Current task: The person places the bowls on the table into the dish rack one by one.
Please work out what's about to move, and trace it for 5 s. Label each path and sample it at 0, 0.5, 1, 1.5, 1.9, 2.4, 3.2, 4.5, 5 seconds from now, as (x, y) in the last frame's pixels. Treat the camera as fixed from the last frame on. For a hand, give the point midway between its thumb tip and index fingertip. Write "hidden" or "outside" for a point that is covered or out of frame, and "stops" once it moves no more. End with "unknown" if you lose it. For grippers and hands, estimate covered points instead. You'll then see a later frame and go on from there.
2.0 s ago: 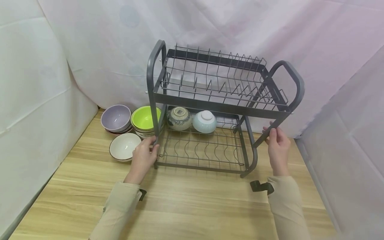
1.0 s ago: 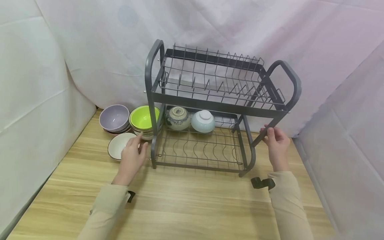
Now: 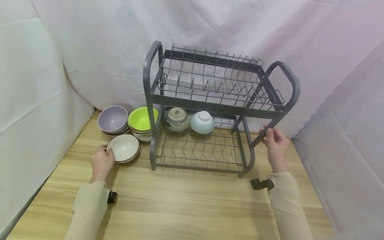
white bowl with red floral pattern: (123, 149) (124, 148) (125, 153) (129, 170) (139, 187) (160, 191) (184, 193) (190, 187) (194, 183)
left hand: (104, 147) (104, 147) (105, 148) (112, 159) (128, 173) (152, 175) (178, 176) (186, 171) (182, 165)
right hand: (267, 128) (267, 128) (267, 128) (267, 128) (267, 128) (267, 127) (264, 140) (194, 208) (198, 204)

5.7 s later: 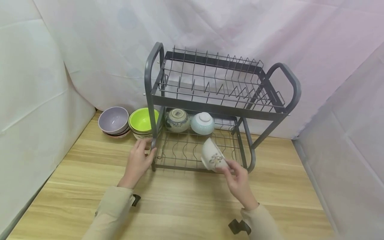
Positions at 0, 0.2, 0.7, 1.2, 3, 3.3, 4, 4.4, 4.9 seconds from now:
white bowl with red floral pattern: (214, 155) (223, 145) (228, 137) (228, 131) (227, 127) stops
right hand: (221, 166) (231, 153) (241, 138) (240, 133) (236, 130) (236, 129) (238, 132) (237, 138) (280, 132)

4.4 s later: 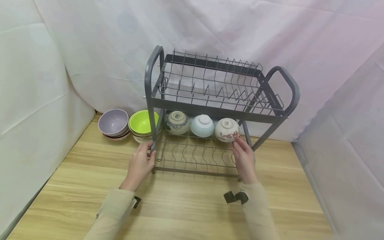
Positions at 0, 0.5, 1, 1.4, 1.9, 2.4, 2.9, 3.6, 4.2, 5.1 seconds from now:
purple bowl: (113, 122) (113, 122) (113, 122) (113, 122) (113, 122) (113, 122) (115, 122) (115, 122) (114, 120) (106, 127)
left hand: (152, 148) (152, 148) (152, 148) (152, 149) (136, 135) (101, 124) (98, 129) (97, 122) (94, 118) (82, 123)
right hand: (237, 141) (279, 134) (271, 128) stops

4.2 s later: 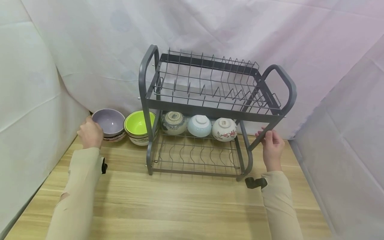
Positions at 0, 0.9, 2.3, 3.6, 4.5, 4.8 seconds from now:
purple bowl: (109, 122) (100, 129) (150, 174) (183, 188) (179, 168) (173, 153)
left hand: (88, 120) (75, 125) (134, 162) (175, 171) (150, 150) (149, 151)
right hand: (266, 129) (266, 129) (266, 130) (191, 209) (187, 181) (183, 162)

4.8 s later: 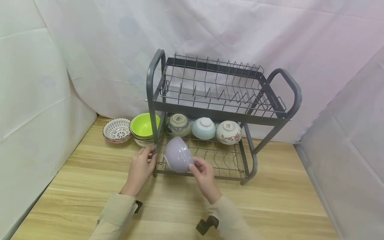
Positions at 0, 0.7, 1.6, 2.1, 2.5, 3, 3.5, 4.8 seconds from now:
purple bowl: (178, 155) (174, 147) (169, 148) stops
left hand: (154, 152) (154, 153) (154, 154) (155, 154) (154, 153) (154, 153) (154, 154) (130, 135)
right hand: (187, 164) (180, 152) (171, 156) (170, 157) (179, 159) (212, 169) (280, 142) (270, 133)

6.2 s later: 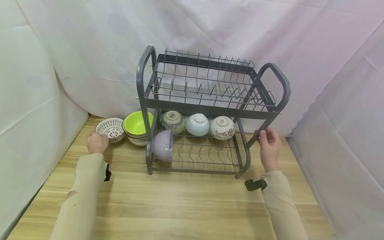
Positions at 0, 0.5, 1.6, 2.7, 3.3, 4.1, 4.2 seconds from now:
white shallow bowl with black pattern: (110, 129) (110, 128) (97, 136) (137, 183) (160, 191) (181, 193) (182, 192)
left hand: (94, 135) (92, 132) (75, 131) (121, 173) (148, 178) (172, 178) (172, 177)
right hand: (263, 129) (263, 130) (262, 129) (263, 130) (257, 133) (184, 216) (184, 214)

